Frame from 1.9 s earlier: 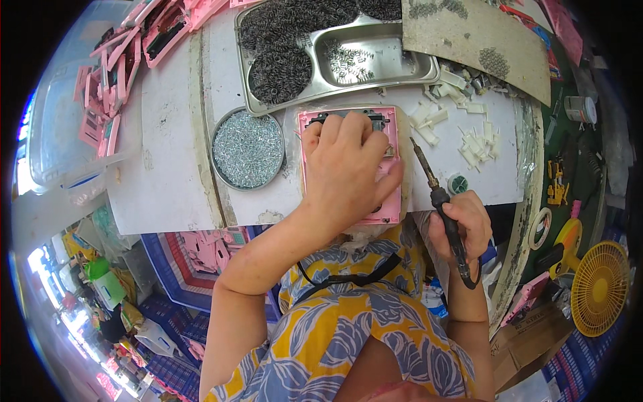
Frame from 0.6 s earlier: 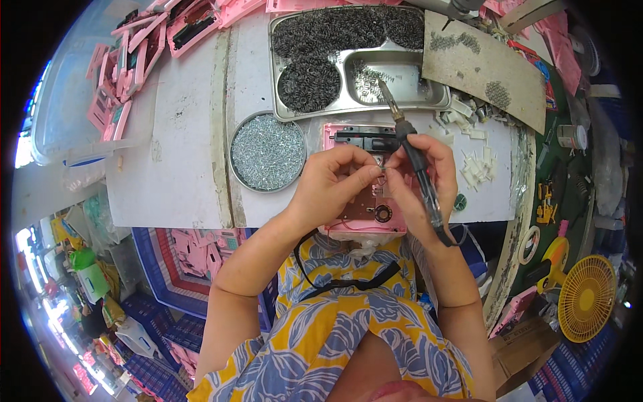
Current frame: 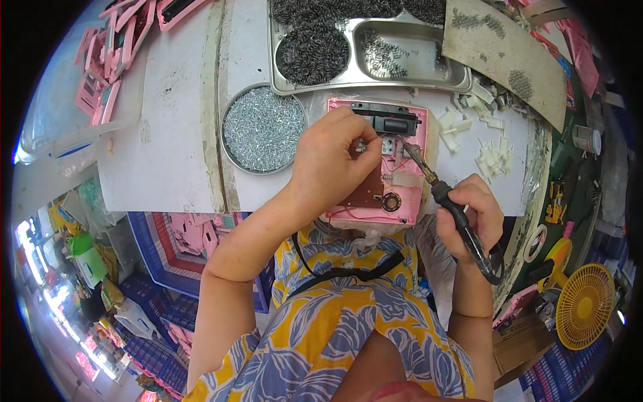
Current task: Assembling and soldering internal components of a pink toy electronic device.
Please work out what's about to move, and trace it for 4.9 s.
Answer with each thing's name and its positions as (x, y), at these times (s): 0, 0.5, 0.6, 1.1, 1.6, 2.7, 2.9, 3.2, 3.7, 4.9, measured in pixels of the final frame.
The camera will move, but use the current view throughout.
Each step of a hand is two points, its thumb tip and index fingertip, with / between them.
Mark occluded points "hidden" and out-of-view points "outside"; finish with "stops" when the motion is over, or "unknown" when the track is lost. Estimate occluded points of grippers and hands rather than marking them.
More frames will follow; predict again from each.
black-handled soldering iron: (446, 199) (436, 195) (435, 195) (435, 199) (431, 192) (469, 210) (471, 211) (474, 211) (496, 218) (479, 231)
left hand: (374, 142)/(367, 141) (374, 141)/(367, 140) (375, 141)/(367, 140) (376, 139)/(366, 141) (377, 139)/(367, 140) (375, 138)/(367, 139) (374, 139)/(366, 139) (371, 144)/(364, 135) (395, 192)/(401, 184) (390, 195)/(392, 188)
right hand: (435, 208)/(453, 192) (426, 203)/(439, 187) (425, 201)/(438, 187) (428, 204)/(440, 194) (424, 194)/(433, 186) (460, 217)/(477, 207) (461, 217)/(478, 206) (466, 217)/(483, 208) (486, 220)/(504, 214) (470, 236)/(486, 228)

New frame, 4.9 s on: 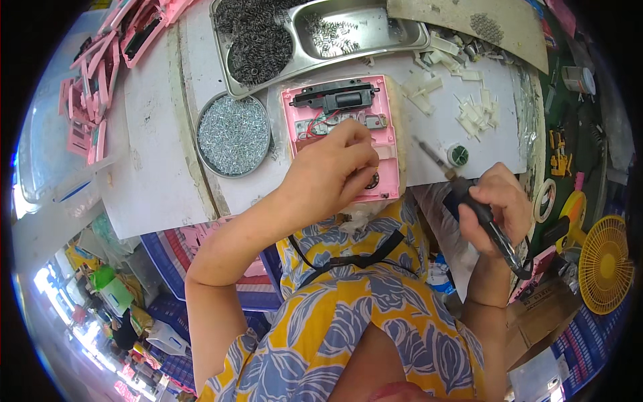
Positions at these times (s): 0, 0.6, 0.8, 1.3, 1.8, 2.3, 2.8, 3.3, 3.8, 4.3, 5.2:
black-handled soldering iron: (467, 195) (440, 212) (440, 212) (443, 210) (455, 213) (450, 213) (441, 210) (447, 214) (437, 209) (449, 213) (443, 211)
left hand: (367, 173)/(367, 166) (368, 176)/(369, 168) (367, 176)/(370, 168) (367, 174)/(369, 168) (359, 184)/(370, 174) (360, 177)/(366, 170) (362, 178)/(372, 168) (362, 179)/(369, 170) (361, 179)/(367, 169) (360, 179)/(367, 170) (357, 185)/(368, 175)
right hand: (460, 202)/(475, 190) (433, 222)/(440, 204) (434, 221)/(440, 204) (433, 219)/(444, 202) (448, 223)/(459, 205) (443, 224)/(453, 204) (432, 218)/(441, 200) (437, 222)/(449, 204) (426, 215)/(437, 199) (440, 221)/(451, 204) (432, 217)/(443, 200)

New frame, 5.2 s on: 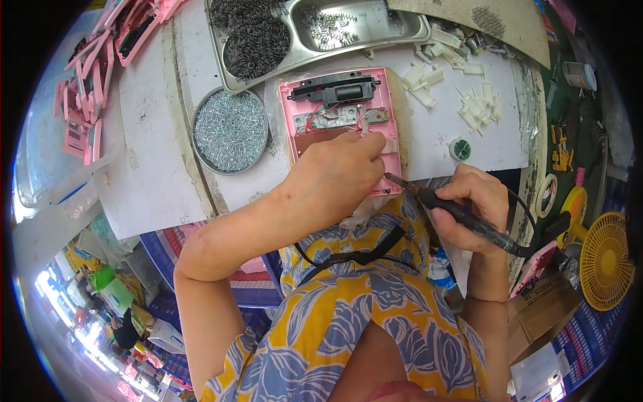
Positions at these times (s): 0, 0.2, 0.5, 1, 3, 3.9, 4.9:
black-handled soldering iron: (445, 206) (482, 205) (583, 215) (603, 161) hidden hidden hidden
pink toy housing with circuit board and speaker: (340, 135) (340, 135) (340, 135) (340, 135) (348, 139) (352, 168) (352, 168)
left hand: (357, 180)/(368, 170) (352, 181)/(361, 173) (355, 177)/(357, 173) (355, 170)/(365, 159) (335, 138)/(347, 129) (322, 189)/(349, 142) (269, 127)/(334, 81)
right hand: (434, 212)/(445, 196) (480, 217)/(490, 199) (589, 214)/(588, 214) (605, 155)/(605, 156) (389, 117)/(396, 117) unknown

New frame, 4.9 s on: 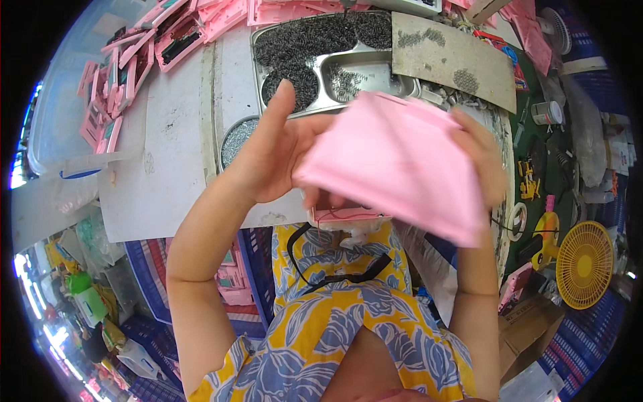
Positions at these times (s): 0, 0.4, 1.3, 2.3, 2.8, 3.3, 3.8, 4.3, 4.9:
pink toy housing with circuit board and speaker: (347, 209) (347, 209) (356, 176) stops
pink plastic back cover: (397, 166) (362, 148) (350, 169) stops
gray electric screwdriver: hidden hidden hidden (462, 185) (439, 190) (488, 213) (476, 243) (510, 238) (497, 234)
left hand: (328, 142)/(360, 124) (335, 178)/(309, 124) (314, 206)/(307, 175) (347, 205)/(339, 199) (344, 202)/(337, 190) (266, 158)/(262, 154) (254, 142)/(251, 138) (373, 224)/(379, 219) (377, 216)/(378, 210)
right hand: (448, 146)/(460, 119) (402, 194)/(423, 146) (389, 194)/(383, 161) (398, 208)/(404, 156) (370, 216)/(381, 170) (441, 222)/(455, 186) (417, 240)/(431, 220) (478, 267)/(490, 228) (468, 257)/(476, 219)

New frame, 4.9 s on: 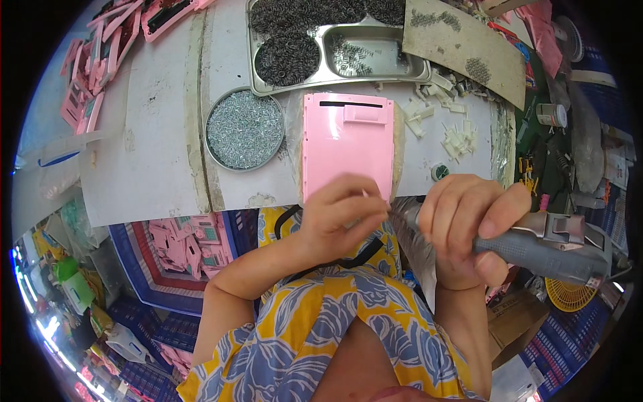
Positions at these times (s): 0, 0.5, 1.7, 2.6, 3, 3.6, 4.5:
gray electric screwdriver: (517, 248) (487, 182) (482, 99) (419, 91) (377, 49) (364, 80) (347, 110)
left hand: (377, 205)/(379, 199) (371, 181)/(366, 174) (249, 128)/(244, 127) (283, 143)/(277, 133) (255, 129)/(255, 122) (319, 144)/(314, 140) (270, 131)/(266, 128)
right hand: (484, 269)/(495, 228) (424, 171)/(439, 150) (418, 91)/(432, 78) (353, 112)/(368, 73) (306, 71)/(324, 53) (313, 125)/(337, 79) (272, 144)/(300, 117)

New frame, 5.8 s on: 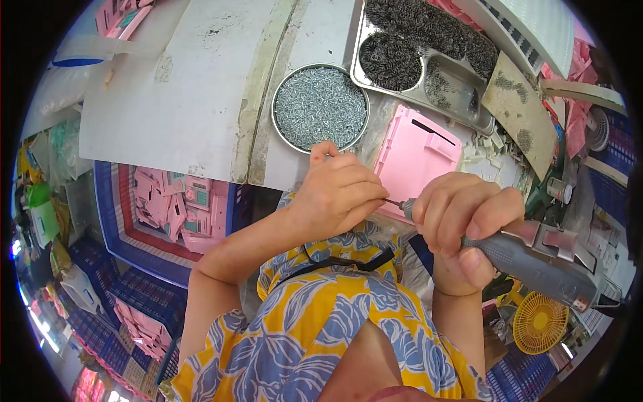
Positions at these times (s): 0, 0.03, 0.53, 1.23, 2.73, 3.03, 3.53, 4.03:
pink toy housing with circuit board and speaker: (415, 170) (415, 170) (415, 170) (418, 202) hidden hidden hidden hidden
pink plastic back cover: (417, 164) (417, 164) (417, 164) (415, 203) hidden hidden hidden hidden
gray electric screwdriver: (507, 253) (505, 252) (465, 261) (582, 295) hidden hidden hidden hidden
pink toy housing with circuit board and loose wires: hidden hidden hidden hidden (396, 200) (413, 181) (403, 167) (420, 169)
left hand: (375, 203)/(381, 195) (375, 203)/(382, 195) (361, 192)/(381, 178) (446, 195)/(453, 175) (345, 145)/(369, 116) (418, 132)/(430, 108) (379, 216)/(395, 206) (383, 191)/(400, 185)
right hand: (461, 268)/(479, 232) (460, 268)/(479, 232) (394, 248)/(413, 233) (585, 334)/(599, 300) (467, 150)/(415, 143) (451, 208)/(431, 167) (425, 195)/(435, 181) (452, 186)/(457, 166)

